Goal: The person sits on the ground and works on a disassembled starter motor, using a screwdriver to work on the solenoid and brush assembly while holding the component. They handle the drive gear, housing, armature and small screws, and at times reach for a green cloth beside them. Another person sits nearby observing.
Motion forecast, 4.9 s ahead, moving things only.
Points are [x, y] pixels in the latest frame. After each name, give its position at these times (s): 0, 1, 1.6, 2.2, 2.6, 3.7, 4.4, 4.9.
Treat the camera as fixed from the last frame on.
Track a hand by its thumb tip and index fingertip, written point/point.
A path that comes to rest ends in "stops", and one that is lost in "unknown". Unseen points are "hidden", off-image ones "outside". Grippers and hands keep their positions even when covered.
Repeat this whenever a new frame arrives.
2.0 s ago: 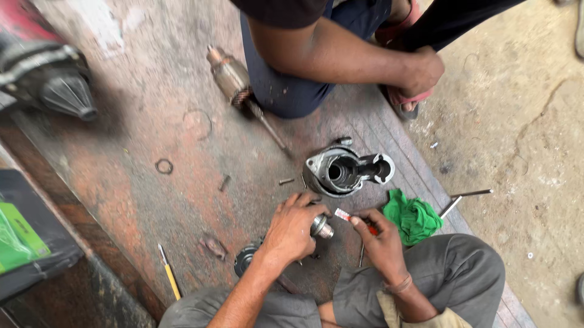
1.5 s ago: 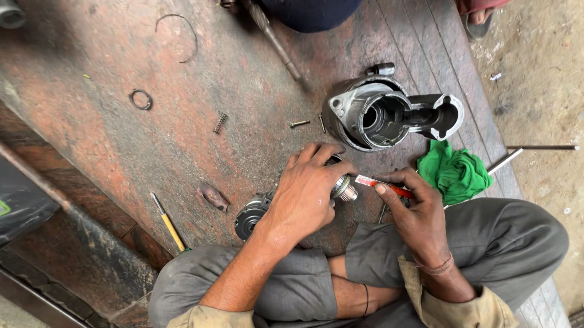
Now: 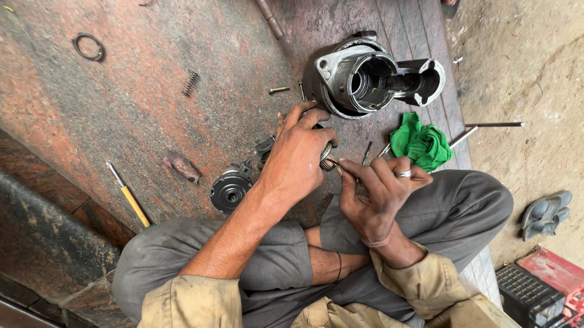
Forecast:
small metal armature with copper commutator: [326, 159] [321, 142] [318, 136] [322, 134] [321, 127] [318, 134] [320, 131] [322, 130]
red-orange hacksaw blade: [341, 166] [334, 154] [330, 149] [335, 147] hidden hidden [332, 143] hidden
left hand: [319, 161]/[331, 144] [322, 148]/[328, 131] [318, 144]/[326, 128] [320, 144]/[329, 126] [334, 136]/[332, 120] [321, 142]/[326, 129] [324, 139]/[327, 124] [324, 140]/[330, 123]
right hand: [343, 174]/[339, 163] [341, 165]/[336, 155] [337, 160]/[335, 150] [349, 168]/[339, 147] [343, 163]/[332, 139] [341, 161]/[334, 146] [336, 157]/[331, 143] [345, 168]/[334, 147]

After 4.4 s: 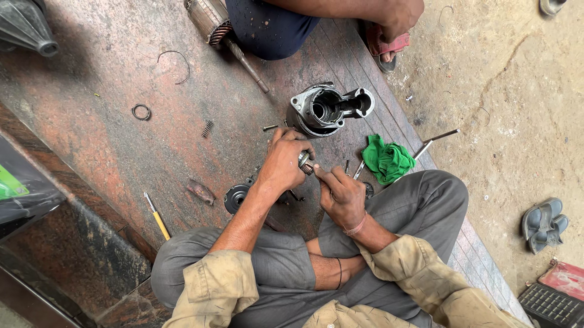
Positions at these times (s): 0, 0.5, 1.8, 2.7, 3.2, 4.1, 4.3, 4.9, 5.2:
small metal armature with copper commutator: [306, 162] [307, 161] [310, 162] [306, 163] [305, 166] [303, 171] [303, 174] stops
red-orange hacksaw blade: [315, 167] hidden hidden hidden [313, 170] [327, 179] [321, 180] [317, 185] [313, 181]
left hand: [310, 168]/[310, 155] [311, 169]/[312, 155] [309, 171]/[314, 157] [312, 170]/[311, 156] [310, 174]/[310, 160] [294, 177]/[307, 161] [292, 184]/[305, 165] [294, 188]/[308, 168] [302, 184]/[309, 166]
right hand: [320, 178]/[314, 166] [329, 187]/[317, 170] [332, 187]/[322, 170] [324, 184]/[314, 170] [325, 191]/[315, 174] [332, 185]/[328, 172] [329, 187]/[324, 173] [332, 198]/[321, 182] [327, 198]/[317, 181]

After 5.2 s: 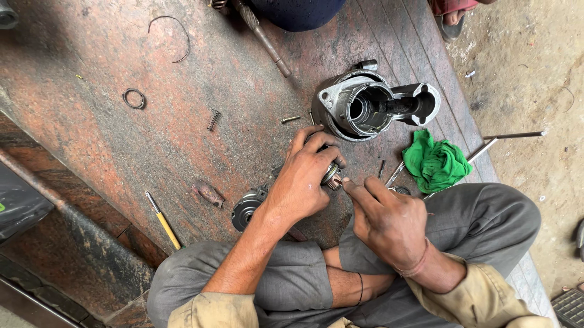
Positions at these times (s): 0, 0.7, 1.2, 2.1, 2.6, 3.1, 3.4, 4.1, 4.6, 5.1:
red-orange hacksaw blade: [341, 182] [348, 201] [367, 193] [347, 182] [346, 179] [348, 181] [341, 176] [357, 178] [369, 177] [365, 176]
left hand: [328, 183]/[338, 163] [328, 183]/[340, 163] [328, 186]/[339, 165] [337, 191]/[344, 163] [335, 187]/[341, 161] [333, 186]/[342, 161] [331, 186]/[341, 159] [327, 186]/[341, 157] [303, 183]/[333, 164] [318, 198]/[339, 168]
right hand: [356, 203]/[346, 184] [358, 211]/[352, 199] [354, 191]/[363, 188] [351, 193]/[358, 192] [351, 192]/[354, 186] [351, 192]/[356, 191] [347, 187]/[350, 182] [357, 184]/[364, 177] [354, 173]/[363, 168] [351, 173]/[358, 168]

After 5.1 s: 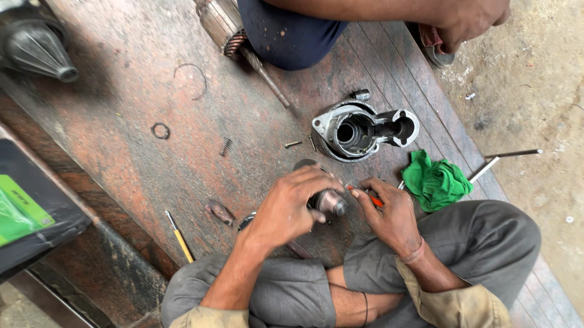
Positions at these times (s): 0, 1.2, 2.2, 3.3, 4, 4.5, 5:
small metal armature with copper commutator: [327, 201] [319, 197] [306, 198] [309, 200] [314, 203] [321, 203] [312, 201]
red-orange hacksaw blade: [369, 196] [349, 178] [347, 190] [341, 193] [339, 191] [342, 190] [345, 189]
left hand: [321, 217]/[338, 188] [310, 190]/[331, 166] [298, 183]/[320, 169] [306, 188]/[317, 168] [316, 197]/[320, 171] [333, 202]/[334, 178] [314, 193]/[321, 172]
right hand: [354, 193]/[362, 189] [349, 181]/[354, 171] [341, 191]/[343, 180] [341, 197]/[343, 190] [341, 200]/[344, 191] [342, 201]/[344, 191] [343, 190]/[345, 182]

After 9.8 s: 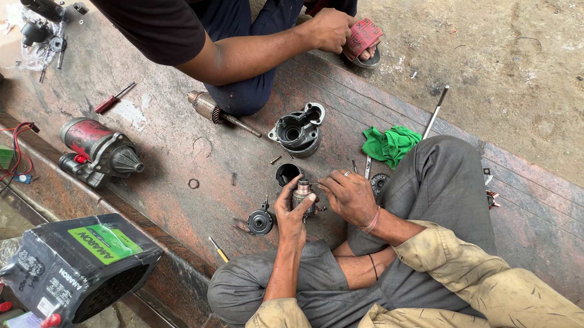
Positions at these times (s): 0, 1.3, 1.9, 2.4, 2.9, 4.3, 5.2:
red-orange hacksaw blade: [316, 184] [316, 183] [322, 175] [363, 150] [404, 124] [424, 117] [331, 163]
green cloth: [390, 144] [390, 144] [390, 144] [390, 144] [372, 166] [364, 137] [364, 137]
left hand: [314, 198]/[303, 178] [314, 197]/[301, 179] [312, 194]/[302, 174] [313, 190]/[309, 171] [317, 185]/[314, 166] [312, 182]/[310, 165] [311, 186]/[308, 169]
right hand: [320, 189]/[320, 180] [320, 188]/[319, 179] [319, 176]/[320, 171] [362, 129]/[364, 130] [369, 141]/[375, 141] [356, 116]/[380, 107] [330, 166]/[320, 158]

